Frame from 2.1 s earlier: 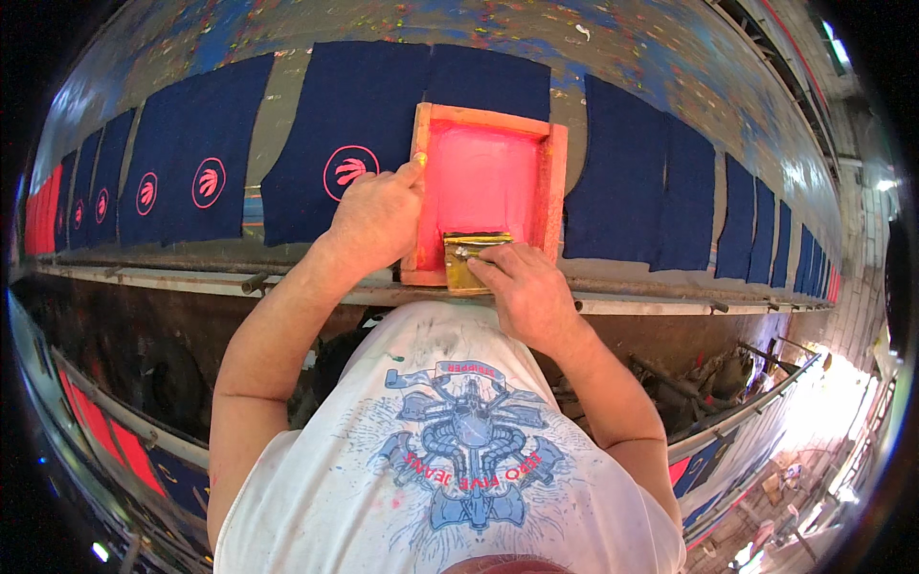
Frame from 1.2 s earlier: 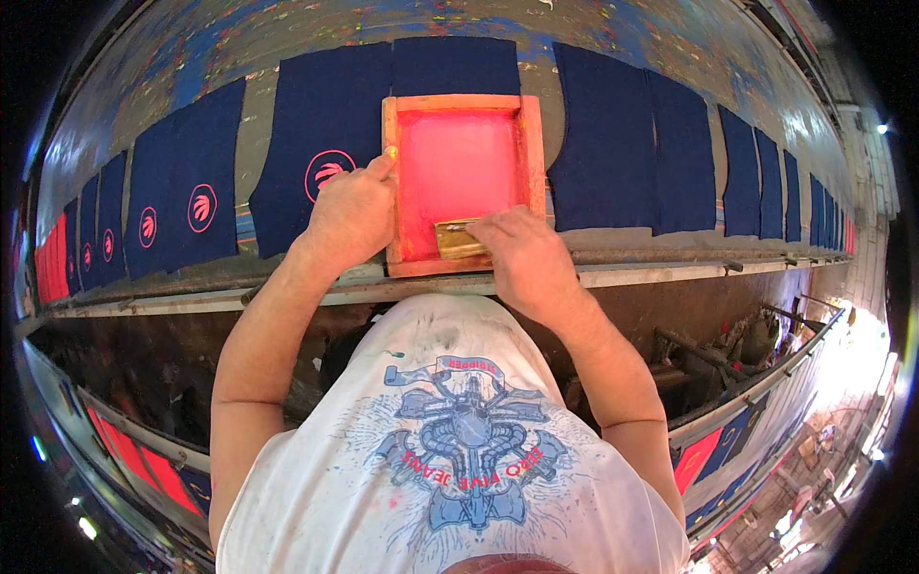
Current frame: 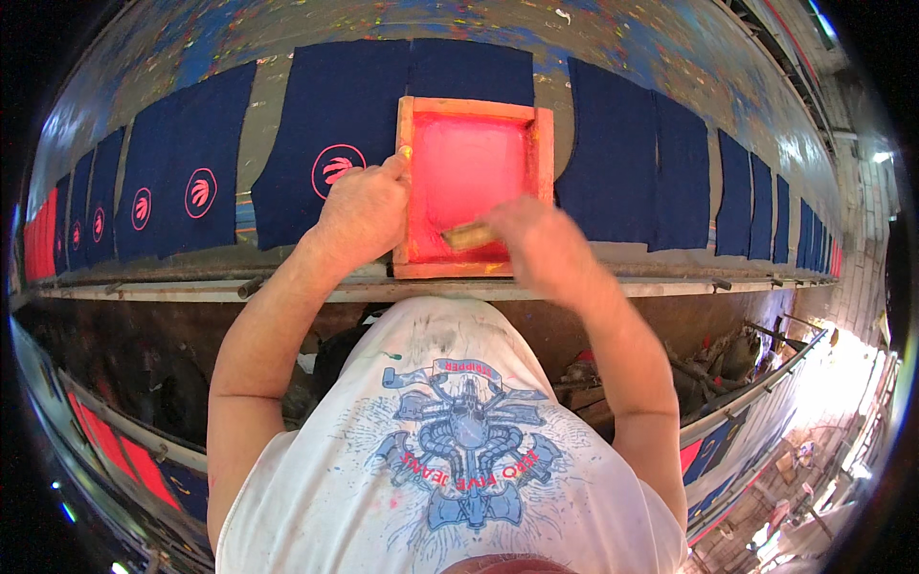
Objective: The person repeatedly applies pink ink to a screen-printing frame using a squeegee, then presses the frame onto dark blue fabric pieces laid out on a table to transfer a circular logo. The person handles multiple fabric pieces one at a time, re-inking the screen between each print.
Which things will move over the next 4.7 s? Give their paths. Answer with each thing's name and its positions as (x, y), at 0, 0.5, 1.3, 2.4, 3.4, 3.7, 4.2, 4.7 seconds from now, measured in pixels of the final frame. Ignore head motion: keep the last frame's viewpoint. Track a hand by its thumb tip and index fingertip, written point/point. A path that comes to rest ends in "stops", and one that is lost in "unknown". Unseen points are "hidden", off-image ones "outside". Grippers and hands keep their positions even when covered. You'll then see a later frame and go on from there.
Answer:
yellow squeegee: (471, 234) (467, 247) (478, 223) (458, 252) (471, 119) (466, 162) (462, 258) (473, 258)
left hand: (397, 200)/(392, 192) (394, 201)/(390, 194) (392, 203)/(390, 191) (392, 193)/(387, 191) (393, 198)/(387, 195) (396, 198)/(392, 193) (394, 199)/(392, 189) (394, 186)/(399, 172)
right hand: (510, 239)/(485, 219) (495, 267)/(474, 242) (516, 223)/(496, 203) (487, 250)/(469, 238) (508, 126)/(482, 110) (497, 179)/(472, 156) (479, 292)/(464, 265) (537, 287)/(531, 270)

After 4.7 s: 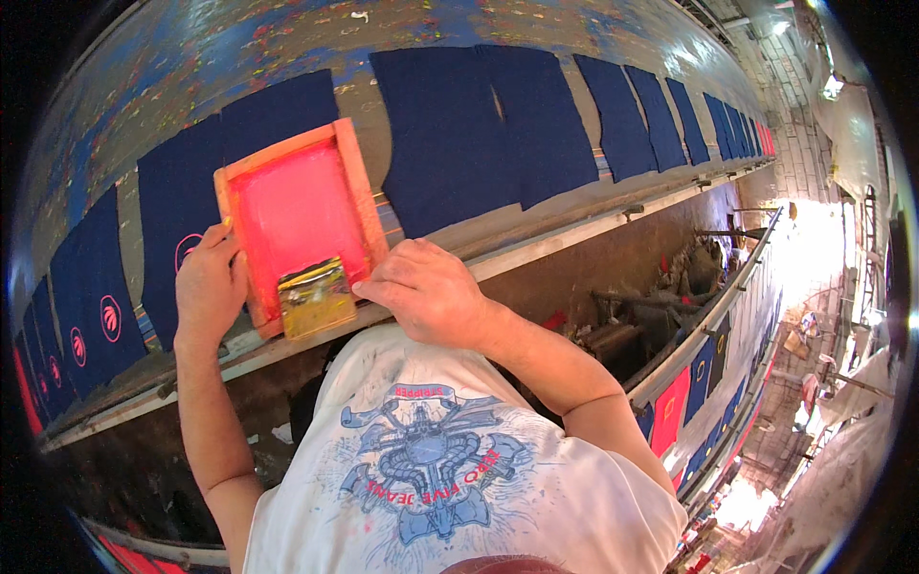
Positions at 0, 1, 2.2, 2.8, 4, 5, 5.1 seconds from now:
dark blue fabric piece with curved edge: (442, 136) (444, 133) (445, 137) (447, 133) (453, 139) (464, 138) (464, 138)
left hand: (238, 256)/(240, 240) (489, 243)/(478, 199) (422, 227)/(430, 211) (400, 221)/(401, 216) (398, 238)/(396, 237) (467, 141)/(460, 98) (446, 119)/(434, 79)
right hand: (387, 301)/(367, 288) (528, 193)/(530, 192) (495, 179)/(500, 182) (500, 183)/(495, 180) (507, 194)/(502, 189) (553, 179)/(553, 174) (574, 178)/(573, 173)

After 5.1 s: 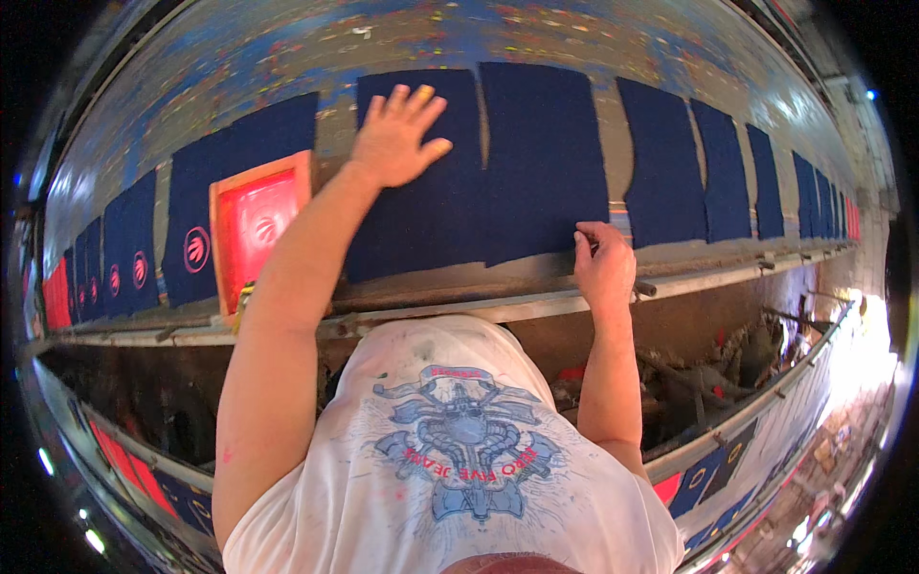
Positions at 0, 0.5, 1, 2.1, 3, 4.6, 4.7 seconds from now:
dark blue fabric piece with straight edge: (543, 161) (544, 165) (551, 148) (546, 168) (546, 136) stops
left hand: (445, 146)/(438, 99) (426, 125)/(420, 87) (513, 232)/(506, 221) (473, 234)/(473, 205) (544, 232)/(551, 185) (245, 274)/(226, 249) (243, 275)/(224, 250)
right hand: (580, 234)/(582, 227) (597, 229)/(610, 234) (601, 164)/(605, 161) (603, 227)/(597, 221) (629, 221)/(632, 221) (255, 164)/(287, 166) (254, 162)/(288, 164)

